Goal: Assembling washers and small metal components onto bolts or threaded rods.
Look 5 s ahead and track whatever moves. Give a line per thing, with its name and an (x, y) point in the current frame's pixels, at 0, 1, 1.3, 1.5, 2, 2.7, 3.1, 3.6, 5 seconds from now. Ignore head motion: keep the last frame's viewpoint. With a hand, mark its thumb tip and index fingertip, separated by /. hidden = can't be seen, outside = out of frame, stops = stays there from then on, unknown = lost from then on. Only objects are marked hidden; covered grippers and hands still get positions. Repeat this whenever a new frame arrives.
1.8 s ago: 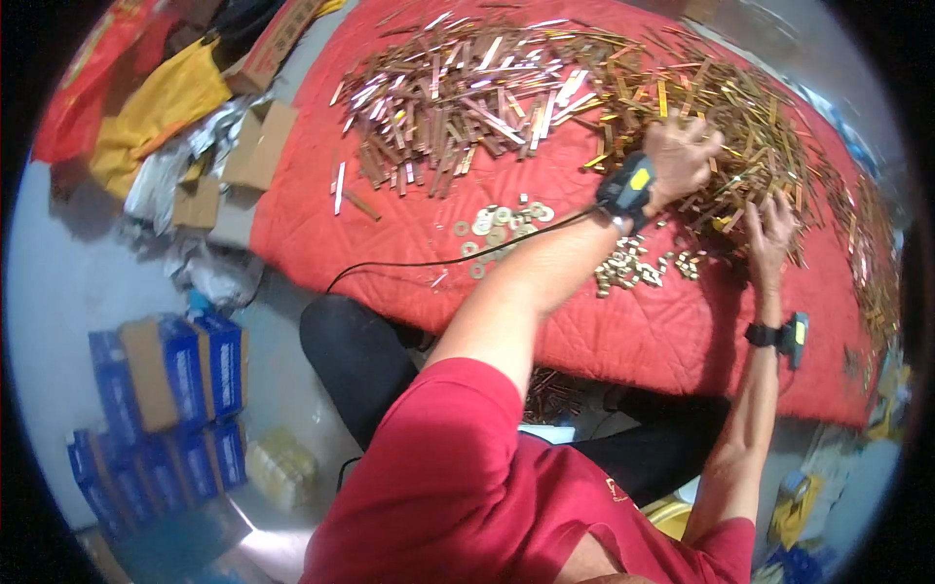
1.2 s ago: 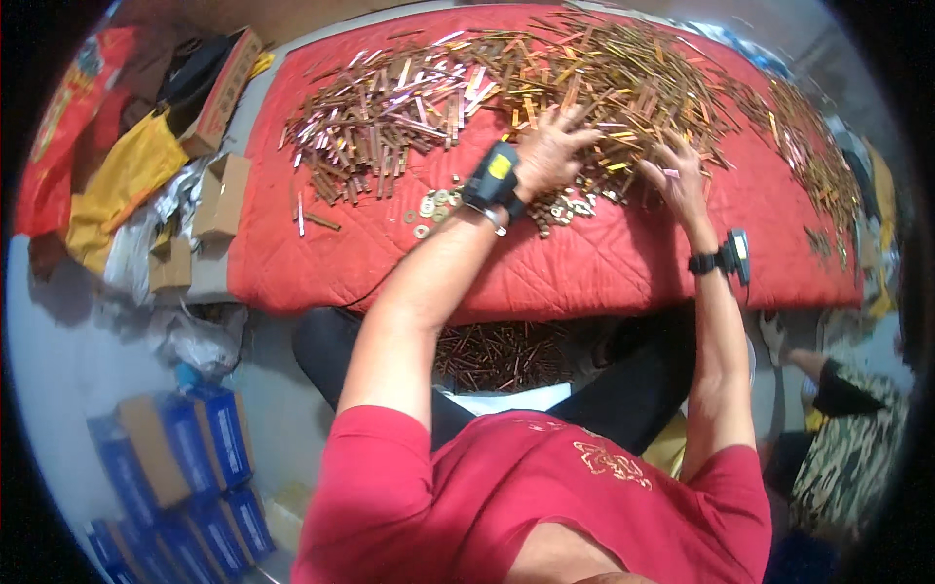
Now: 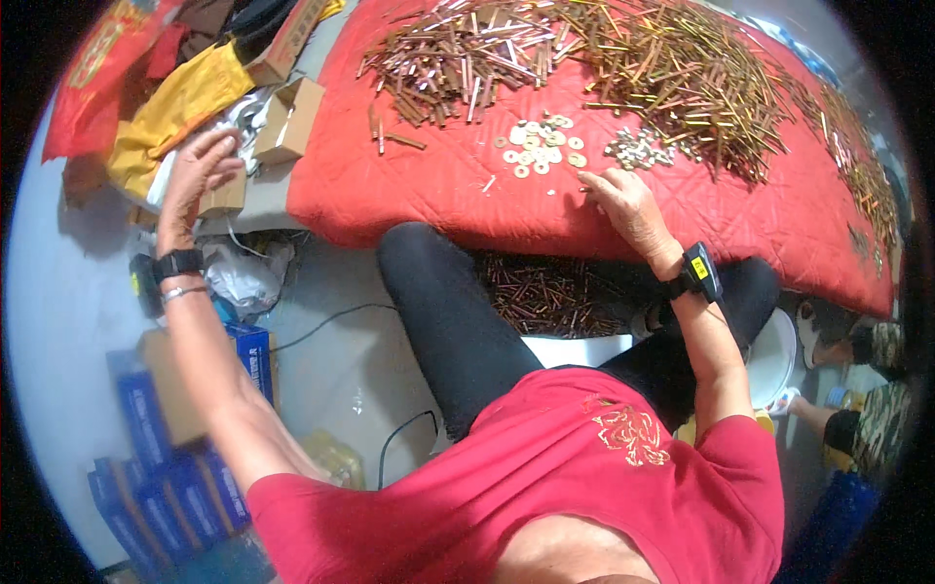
bunch of copper-colored sleeves: (389, 136) (392, 153) (393, 128) (396, 128) (408, 129) (517, 175) (518, 178) (519, 178) (546, 190)
brass-colored bolt: (589, 184) (590, 173) (600, 162) (656, 164) (581, 165) (599, 187) (598, 187) (594, 190) (581, 207)
flat silver washer: (577, 161) (577, 161) (577, 161) (577, 161) (572, 163) (584, 187) stops
left hand: (234, 137)/(242, 130) (375, 143)/(363, 146) (405, 141)/(384, 138) (390, 140)/(381, 137) (393, 109)/(404, 101) (512, 157)/(522, 158) (518, 162)/(526, 161) (523, 162)/(530, 163) (548, 178)/(558, 179)
right hand: (602, 198)/(590, 182) (600, 181)/(601, 171) (610, 178)/(613, 158) (655, 176)/(662, 162) (583, 171)/(581, 165) (609, 196)/(604, 188) (605, 187)/(605, 185) (606, 186)/(596, 177) (594, 181)/(588, 175)

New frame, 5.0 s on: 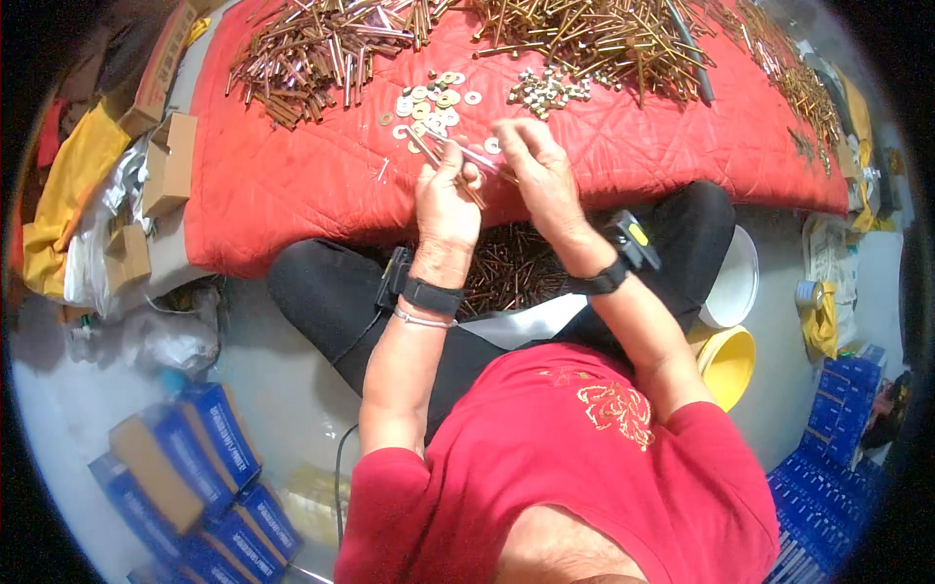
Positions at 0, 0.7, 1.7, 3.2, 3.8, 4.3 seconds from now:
bunch of copper-colored sleeves: (450, 158) (435, 152) (469, 169) (490, 148) (473, 172) (485, 164)
brass-colored bolt: (494, 168) (452, 161) (490, 179) (515, 163) (490, 189) (502, 175)
left hand: (448, 144)/(461, 142) (439, 148)/(462, 152) (479, 167)/(496, 180) (508, 166)/(511, 176) (486, 174)/(496, 186) (487, 171)/(497, 184)
right hand: (503, 135)/(495, 130) (515, 96)/(503, 92) (526, 150)/(516, 139) (538, 120)/(514, 96) (504, 148)/(490, 129) (525, 142)/(512, 129)

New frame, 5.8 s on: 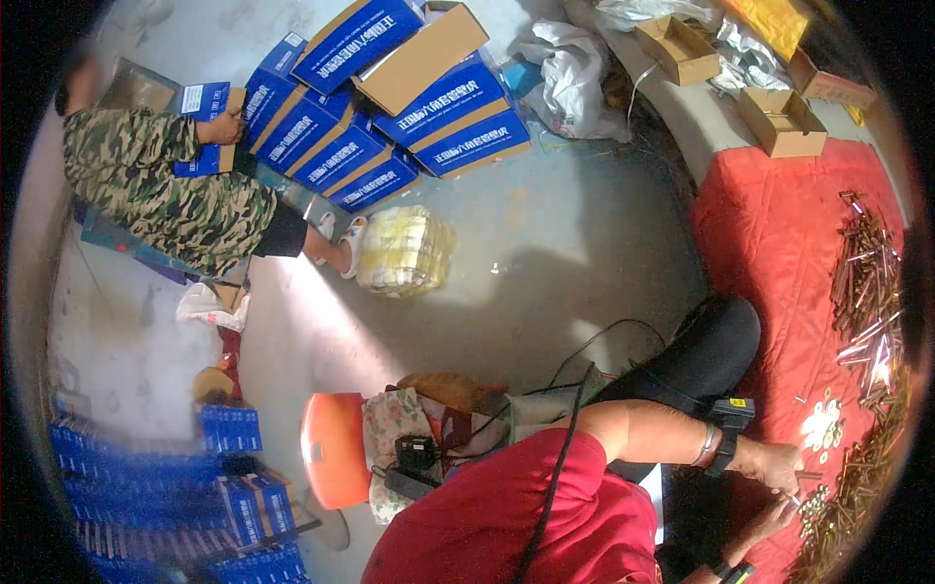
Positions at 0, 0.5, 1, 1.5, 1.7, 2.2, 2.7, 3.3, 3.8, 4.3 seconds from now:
bunch of copper-colored sleeves: (804, 479) (802, 484) (803, 490) (802, 492) (801, 492) (800, 495) stops
brass-colored bolt: (793, 496) (791, 501) (792, 506) (789, 507) (788, 507) (787, 510) (789, 509) (787, 509) (783, 512) (781, 517)

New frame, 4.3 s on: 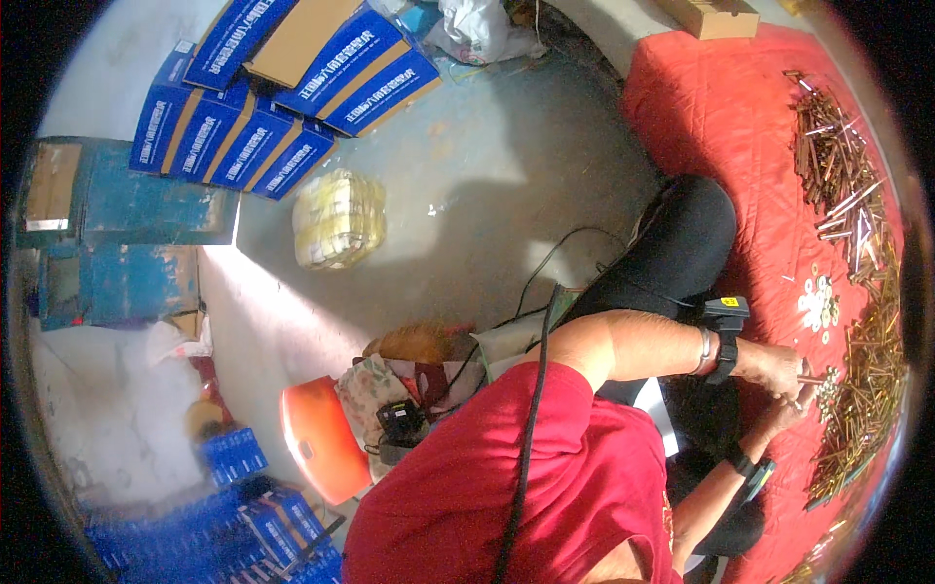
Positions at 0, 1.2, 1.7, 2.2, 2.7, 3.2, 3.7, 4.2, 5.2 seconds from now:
bunch of copper-colored sleeves: (806, 383) (804, 380) (802, 360) (807, 362) stops
brass-colored bolt: (795, 403) (792, 399) (795, 379) (800, 379) stops
left hand: (790, 396)/(789, 396) (789, 397)/(781, 398) (800, 377)/(789, 386) (801, 380)/(794, 388) stops

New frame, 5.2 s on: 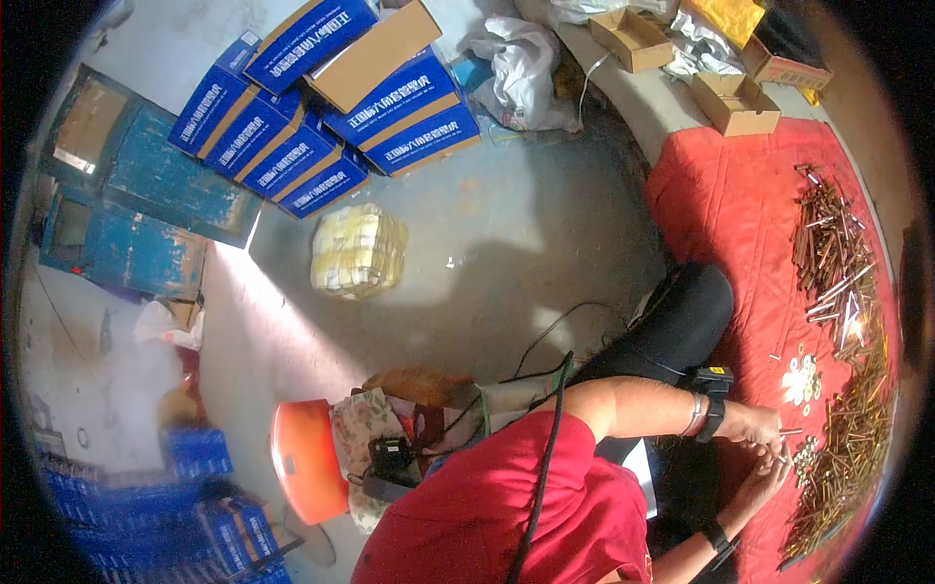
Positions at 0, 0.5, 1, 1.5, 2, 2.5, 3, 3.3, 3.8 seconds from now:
bunch of copper-colored sleeves: (786, 438) (783, 446) (774, 448) (770, 471) (770, 454) (804, 361) (788, 383) stops
brass-colored bolt: (779, 456) (773, 461) (771, 458) (769, 473) (772, 457) hidden hidden hidden hidden
brass-colored bolt: hidden hidden hidden hidden hidden hidden (782, 450) (774, 441) (783, 410)
left hand: (775, 453)/(770, 460) (774, 461)/(765, 467) (776, 454)/(769, 469) (763, 474)/(764, 466) (765, 463)/(758, 457) (806, 370)/(804, 380) (799, 380)/(795, 394) (800, 373)/(795, 391) (795, 389)/(795, 395)
right hand: (781, 458)/(783, 444) (777, 457)/(782, 444) (783, 460)/(784, 450) (780, 472)/(781, 467) (778, 459)/(767, 462) (834, 417)/(841, 402) (790, 450)/(797, 441) (772, 447)/(773, 446) (780, 431)/(783, 421)

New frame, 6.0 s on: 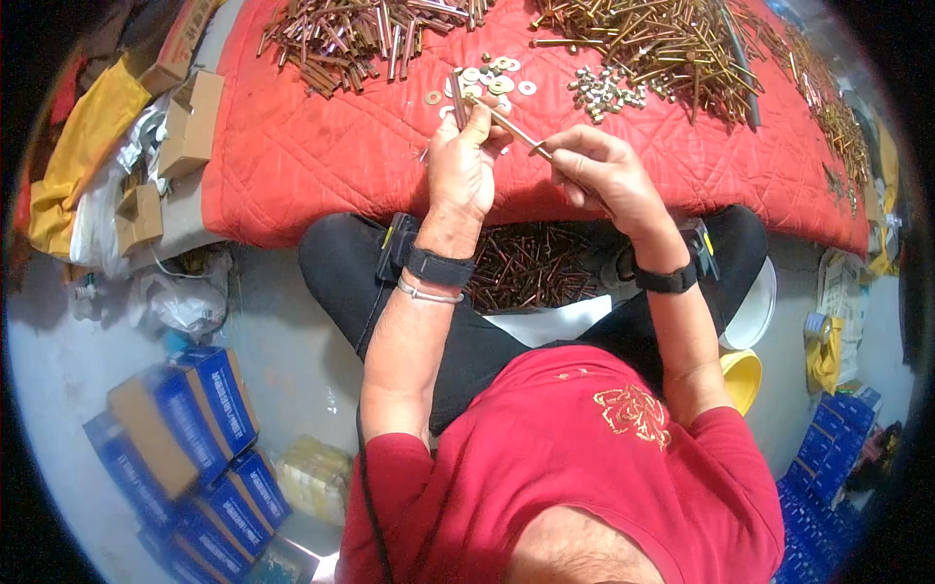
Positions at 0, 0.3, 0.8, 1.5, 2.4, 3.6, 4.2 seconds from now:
bunch of copper-colored sleeves: (482, 118) (498, 127) (474, 128) (526, 140) (534, 143) stops
brass-colored bolt: (538, 147) (527, 142) (485, 138) (539, 154) (549, 157) (543, 168) (541, 169)
small metal nut: hidden hidden (595, 116) (566, 125) (578, 136) (566, 152) (564, 152)
left hand: (479, 103)/(487, 99) (498, 119)/(508, 116) (470, 111)/(496, 110) (532, 136)/(546, 158) (547, 145)/(550, 166) stops
right hand: (557, 153)/(546, 151) (562, 87)/(556, 79) (601, 122)/(611, 118) (575, 130)/(572, 118) (583, 122)/(573, 129) (570, 137)/(567, 94) (565, 133)/(554, 103)

